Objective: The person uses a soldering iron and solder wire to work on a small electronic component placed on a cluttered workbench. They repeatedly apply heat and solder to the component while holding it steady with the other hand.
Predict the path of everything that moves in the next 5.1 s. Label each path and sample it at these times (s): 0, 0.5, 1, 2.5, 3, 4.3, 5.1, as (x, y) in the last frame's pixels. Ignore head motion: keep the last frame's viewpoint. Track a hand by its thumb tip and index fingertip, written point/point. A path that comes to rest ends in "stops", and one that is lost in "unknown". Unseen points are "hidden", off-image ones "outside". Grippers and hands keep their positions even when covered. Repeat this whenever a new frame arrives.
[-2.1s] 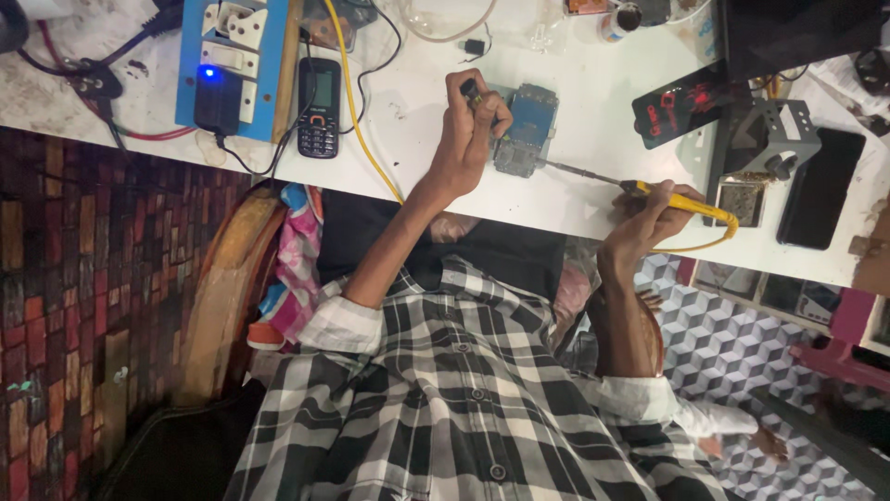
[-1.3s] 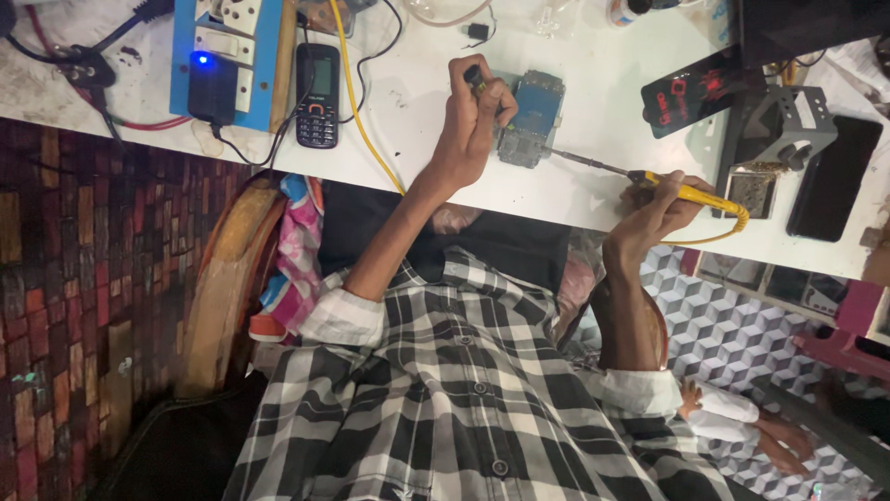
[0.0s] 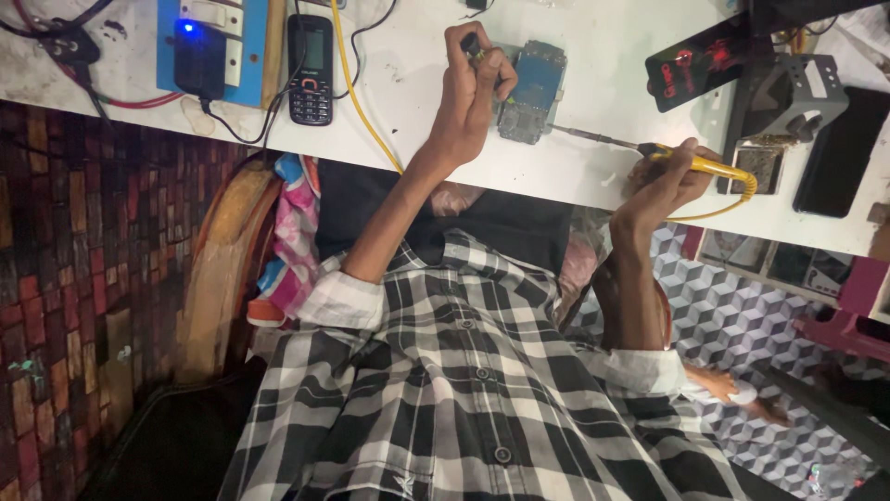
yellow soldering iron: (658, 150) (652, 154) (648, 159) (650, 163) (649, 167) (643, 157) (660, 158)
right hand: (700, 140)/(691, 145) (684, 138)/(686, 137) (681, 146)/(685, 144) (689, 154)/(689, 151) (686, 154)/(682, 155) (669, 140)/(668, 152) (698, 143)/(701, 145)

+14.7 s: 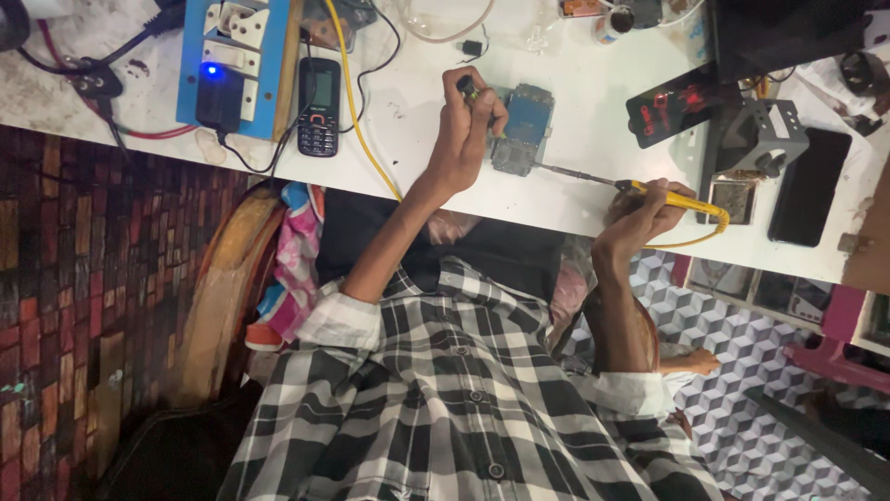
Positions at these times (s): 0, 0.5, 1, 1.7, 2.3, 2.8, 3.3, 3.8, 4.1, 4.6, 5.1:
yellow soldering iron: (637, 186) (637, 188) (637, 184) (638, 189) (633, 191) (632, 195) (642, 188) (644, 186) (648, 172) (641, 165) (639, 163)

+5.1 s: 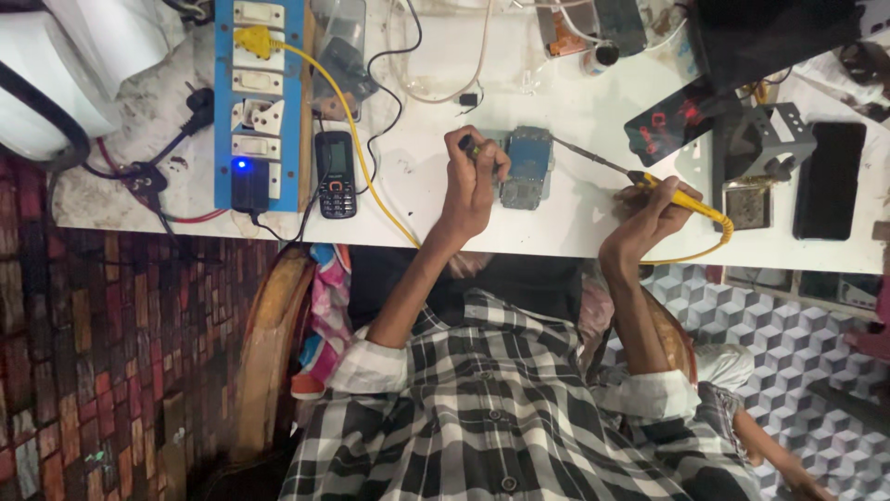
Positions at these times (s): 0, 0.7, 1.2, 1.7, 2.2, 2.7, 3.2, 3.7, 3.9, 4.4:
small black and green screwdriver: (470, 147) (470, 148) (471, 145) (469, 146) (467, 145) (470, 142) (472, 139) (497, 148) (481, 144) (475, 111)
left hand: (487, 146)/(482, 144) (488, 147)/(482, 146) (490, 143)/(482, 143) (490, 144)/(481, 140) (487, 141)/(481, 137) (490, 137)/(484, 135) (493, 135)/(488, 131) (518, 148)/(516, 140) (496, 130)/(499, 121) (495, 98)/(494, 87)
right hand: (679, 180)/(670, 178) (682, 180)/(672, 178) (681, 177)/(670, 176) (678, 176)/(670, 175) (672, 175)/(664, 175) (676, 171)/(668, 174) (672, 172)/(666, 172) (681, 169)/(672, 169) (687, 169)/(680, 167) (697, 174)/(684, 175)

